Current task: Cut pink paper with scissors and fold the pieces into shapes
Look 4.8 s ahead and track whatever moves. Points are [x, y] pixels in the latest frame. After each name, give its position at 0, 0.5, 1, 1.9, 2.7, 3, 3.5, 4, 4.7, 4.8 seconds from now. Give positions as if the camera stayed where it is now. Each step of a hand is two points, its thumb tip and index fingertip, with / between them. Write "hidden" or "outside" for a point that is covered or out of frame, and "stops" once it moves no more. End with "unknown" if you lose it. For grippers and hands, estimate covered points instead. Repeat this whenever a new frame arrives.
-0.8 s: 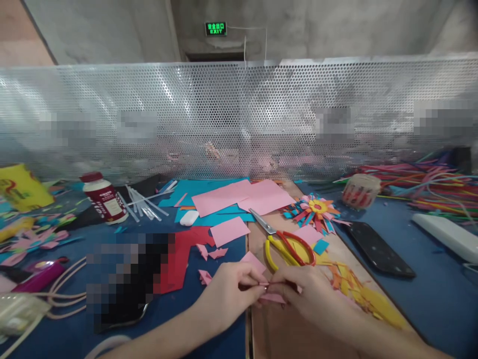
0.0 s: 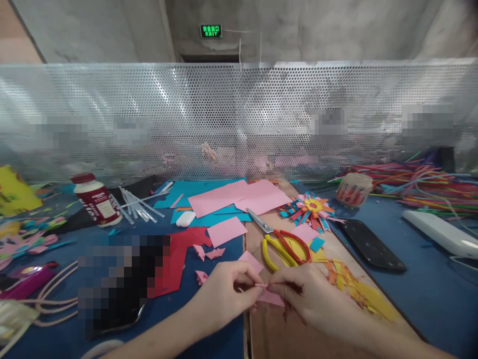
small creased pink paper square: [269, 294] [264, 303] [263, 279] [262, 278] [262, 277] [265, 276] [262, 276] [262, 280] stops
left hand: [268, 290]/[265, 292] [265, 295]/[263, 302] [262, 270]/[262, 280] [264, 281]/[263, 280] [261, 272]/[265, 279] [261, 272]/[269, 275] [257, 269]/[263, 268] [257, 263]/[262, 272] [257, 268]/[263, 272] [260, 269]/[264, 273]
right hand: [274, 285]/[279, 308] [271, 293]/[277, 320] [265, 271]/[258, 272] [269, 279]/[258, 271] [269, 278]/[260, 277] [273, 272]/[262, 267] [270, 277]/[262, 281] [270, 279]/[268, 288] [276, 275]/[263, 272] [276, 276]/[264, 274]

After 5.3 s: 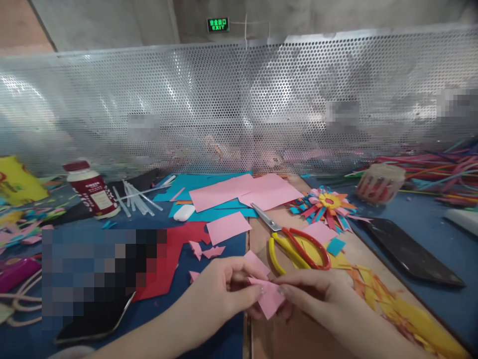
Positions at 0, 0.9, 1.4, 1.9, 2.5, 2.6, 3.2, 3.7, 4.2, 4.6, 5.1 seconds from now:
small creased pink paper square: [269, 297] [270, 297] [270, 297] [270, 308] [272, 311] [274, 313] [276, 302] [273, 300] [272, 302] [273, 311] [275, 316]
left hand: [270, 293]/[270, 286] [266, 298]/[271, 285] [266, 296]/[270, 281] [272, 307]/[274, 283] [273, 310]/[277, 292] [274, 308]/[278, 297] [270, 298]/[272, 292] [273, 298]/[275, 290] [270, 300]/[275, 289] [272, 308]/[269, 302] [276, 305]/[270, 308]
right hand: [278, 286]/[267, 291] [280, 290]/[271, 291] [278, 291]/[270, 290] [273, 306]/[267, 309] [281, 305]/[283, 322] [282, 305]/[285, 322] [297, 280]/[308, 311] [288, 286]/[296, 310] [285, 293]/[291, 316] [277, 311]/[285, 328] [279, 314]/[292, 334]

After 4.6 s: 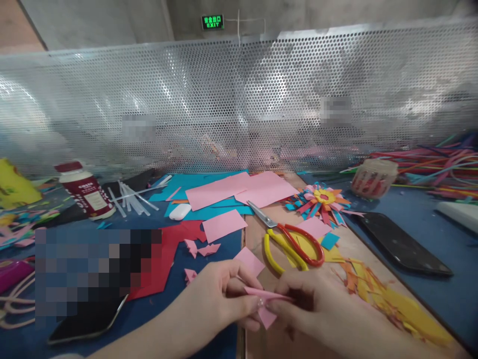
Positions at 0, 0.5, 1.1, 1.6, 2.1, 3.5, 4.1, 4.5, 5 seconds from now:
small creased pink paper square: [266, 305] [268, 310] [270, 300] [272, 289] [267, 287] [266, 287] [266, 290] [266, 290] [266, 294]
left hand: [264, 302]/[262, 296] [268, 299]/[263, 302] [264, 285]/[266, 292] [250, 259]/[265, 284] [265, 296]/[263, 311] [259, 282]/[266, 284] [257, 280]/[265, 271] [253, 280]/[261, 274] [259, 283]/[261, 279]
right hand: [270, 304]/[278, 321] [272, 308]/[285, 327] [273, 298]/[289, 321] [274, 286]/[289, 313] [273, 304]/[263, 279] [275, 281]/[269, 286] [276, 287]/[261, 279] [279, 280]/[262, 276] [281, 288]/[265, 282]

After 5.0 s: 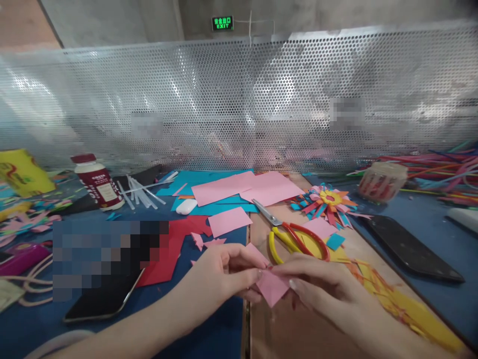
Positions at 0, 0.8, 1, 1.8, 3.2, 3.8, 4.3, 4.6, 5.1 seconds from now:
small creased pink paper square: [272, 286] [271, 306] [273, 302] [270, 297] [274, 283] [270, 285] [275, 280] [273, 282] [279, 284]
left hand: [265, 276]/[267, 272] [271, 289]/[267, 297] [268, 279]/[264, 287] [276, 300]/[275, 283] [266, 284]/[273, 276] [263, 285]/[269, 273] [270, 294]/[269, 253] [275, 300]/[275, 261] [277, 301]/[282, 277]
right hand: [287, 282]/[270, 275] [275, 296]/[275, 305] [281, 288]/[279, 297] [285, 296]/[273, 276] [285, 282]/[275, 267] [285, 285]/[274, 270] [287, 285]/[276, 273] [288, 282]/[273, 275] [293, 284]/[279, 280]

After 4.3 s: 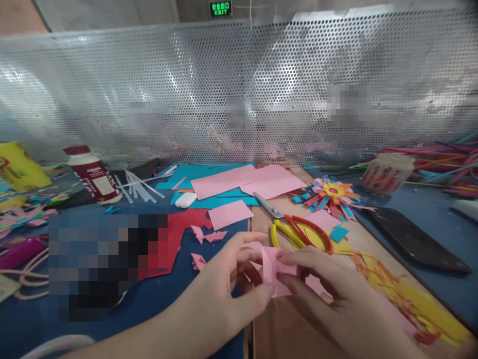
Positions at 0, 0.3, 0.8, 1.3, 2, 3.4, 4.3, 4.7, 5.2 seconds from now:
small creased pink paper square: [278, 272] [276, 274] [283, 276] [290, 268] [282, 271] [281, 279] [273, 268] [267, 268] [268, 267]
left hand: [273, 286]/[271, 244] [279, 292]/[278, 253] [281, 293]/[285, 269] [282, 296]/[292, 269] [280, 283]/[286, 275] [278, 281]/[279, 279] [274, 265]/[273, 261] [268, 272]/[274, 262] [268, 270]/[273, 261]
right hand: [290, 276]/[279, 264] [291, 274]/[276, 267] [297, 276]/[282, 272] [298, 273]/[289, 283] [281, 271]/[284, 284] [278, 272]/[281, 290] [287, 274]/[282, 266] [290, 279]/[278, 269] [287, 280]/[276, 253]

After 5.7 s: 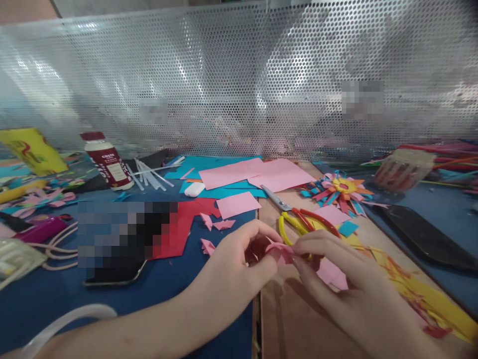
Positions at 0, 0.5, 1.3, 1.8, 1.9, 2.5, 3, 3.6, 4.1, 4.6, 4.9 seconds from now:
small creased pink paper square: [280, 252] [279, 251] [289, 269] [292, 272] [292, 271] [290, 267] [284, 264] [280, 258] [284, 263] [286, 265] [284, 258]
left hand: [281, 253]/[286, 245] [280, 251]/[290, 241] [281, 259]/[288, 261] [271, 264]/[290, 263] [272, 264]/[291, 262] [285, 266]/[296, 260] [276, 268]/[287, 254] [277, 263]/[285, 246] [291, 274]/[300, 265] [287, 262]/[292, 259] [284, 257]/[284, 244]
right hand: [298, 259]/[290, 257] [303, 269]/[285, 261] [296, 256]/[294, 269] [298, 260]/[297, 271] [296, 259]/[295, 269] [289, 262]/[297, 267] [292, 261]/[290, 262] [288, 271]/[282, 258] [289, 278]/[280, 255] [293, 272]/[283, 259] [291, 271]/[278, 246]

